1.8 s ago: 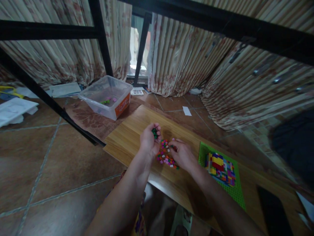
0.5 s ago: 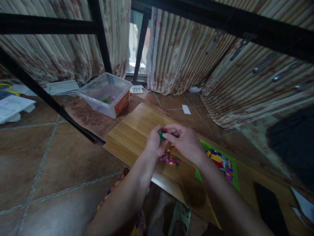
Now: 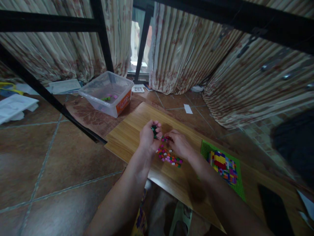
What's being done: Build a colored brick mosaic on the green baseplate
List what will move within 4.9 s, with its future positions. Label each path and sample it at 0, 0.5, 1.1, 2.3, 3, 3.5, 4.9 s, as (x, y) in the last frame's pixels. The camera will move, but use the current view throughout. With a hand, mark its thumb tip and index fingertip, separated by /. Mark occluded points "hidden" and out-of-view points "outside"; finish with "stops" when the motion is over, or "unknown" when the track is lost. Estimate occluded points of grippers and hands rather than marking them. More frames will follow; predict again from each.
handful of dark green bricks: (154, 131) hidden hidden hidden hidden (172, 149) hidden
left hand: (155, 122)/(156, 122) (167, 131)/(168, 136) (179, 143)/(174, 147) (172, 142)/(172, 150) (171, 151)/(172, 153) (176, 138)/(180, 141) (194, 154)/(190, 160)
right hand: (169, 141)/(164, 139) (174, 140)/(172, 139) (176, 146)/(175, 144) (174, 139)/(172, 139) (163, 136)/(160, 137) (177, 141)/(172, 139) (189, 159)/(186, 158)

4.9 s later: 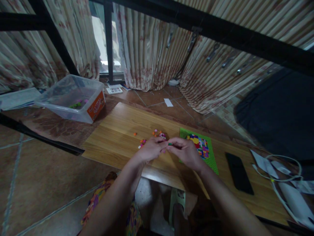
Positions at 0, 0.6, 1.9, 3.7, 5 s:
handful of dark green bricks: hidden hidden (150, 140) hidden (182, 148)
left hand: (170, 142)/(169, 148) (149, 139)/(152, 145) (149, 130)/(154, 133) (160, 139)/(158, 145) (193, 139)/(190, 144)
right hand: (167, 147)/(165, 147) (164, 151)/(163, 152) (156, 139)/(153, 140) (160, 142)/(156, 143) (206, 139)/(202, 138)

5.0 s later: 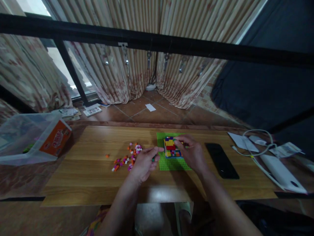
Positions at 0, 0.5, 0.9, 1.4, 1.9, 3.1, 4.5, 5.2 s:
handful of dark green bricks: (154, 159) hidden hidden hidden (161, 154) (165, 152) (160, 155) (167, 153)
green baseplate with brick mosaic: (173, 151) (176, 150) (176, 151) (176, 152) (179, 159) stops
left hand: (160, 147)/(162, 151) (166, 143)/(165, 145) (167, 143)/(165, 146) (168, 144)/(166, 152) (164, 142)/(168, 145) (162, 143)/(168, 141) (160, 146)/(164, 146) (161, 143)/(169, 142)
right hand: (176, 142)/(173, 141) (175, 137)/(172, 138) (174, 138)/(170, 139) (173, 140)/(169, 140) (184, 140)/(180, 138) (178, 145)/(175, 146) (178, 145)/(175, 145) (175, 148)/(170, 147)

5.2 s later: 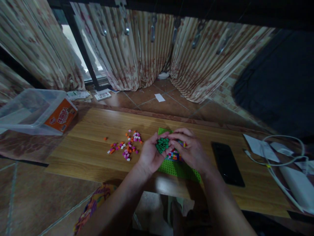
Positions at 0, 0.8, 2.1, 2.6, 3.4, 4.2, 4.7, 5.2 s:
handful of dark green bricks: (162, 145) (155, 145) (157, 146) (158, 145) (159, 145) (154, 143) (156, 144) (161, 147)
left hand: (158, 133)/(167, 134) (156, 136)/(160, 136) (158, 137)/(162, 137) (157, 134)/(164, 136) (157, 133)/(165, 135) (153, 132)/(159, 134) (155, 132)/(161, 135) (155, 132)/(167, 134)
right hand: (173, 141)/(167, 140) (185, 138)/(184, 137) (179, 140)/(178, 139) (183, 136)/(181, 133) (169, 144)/(166, 145) (182, 138)/(180, 140) (181, 139)/(179, 140) (177, 139)/(173, 138)

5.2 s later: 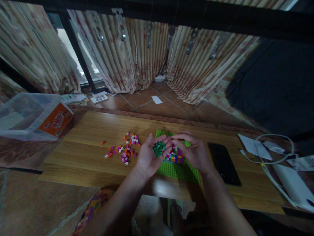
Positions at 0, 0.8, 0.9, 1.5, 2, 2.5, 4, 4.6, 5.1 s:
handful of dark green bricks: (159, 149) (157, 148) (158, 149) (151, 148) stops
left hand: (153, 134)/(165, 136) (151, 133)/(164, 135) (152, 134)/(164, 136) (150, 137)/(156, 138) stops
right hand: (175, 141)/(171, 140) (163, 152)/(160, 149) (164, 151)/(160, 150) (177, 143)/(177, 143) (174, 141)/(175, 140) (172, 142)/(173, 140) (183, 140)/(183, 138) (177, 143)/(174, 143) (177, 142)/(175, 144)

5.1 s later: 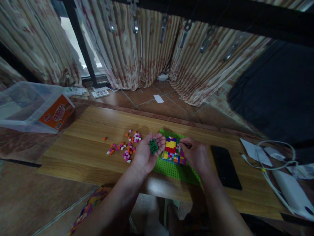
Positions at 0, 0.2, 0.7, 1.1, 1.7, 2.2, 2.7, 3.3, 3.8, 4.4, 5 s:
handful of dark green bricks: (154, 146) (153, 146) (153, 146) (157, 148) (164, 152) (157, 149) (156, 149) (157, 149) (162, 148) (162, 149) (156, 149)
left hand: (153, 134)/(159, 136) (153, 134)/(160, 136) (154, 134)/(160, 136) (155, 134)/(165, 137) (160, 135)/(171, 140) (157, 135)/(165, 138) (157, 136)/(164, 138) (157, 136)/(164, 138) (154, 131)/(170, 136) (155, 132)/(169, 135) (154, 134)/(163, 137)
right hand: (181, 143)/(179, 144) (186, 140)/(185, 140) (179, 140)/(178, 140) (179, 139)/(178, 140) (170, 148)/(165, 146) (189, 139)/(187, 140) (183, 142)/(181, 144) (180, 142)/(178, 141) (183, 138)/(179, 137) (169, 146)/(164, 148) (187, 144)/(185, 147)

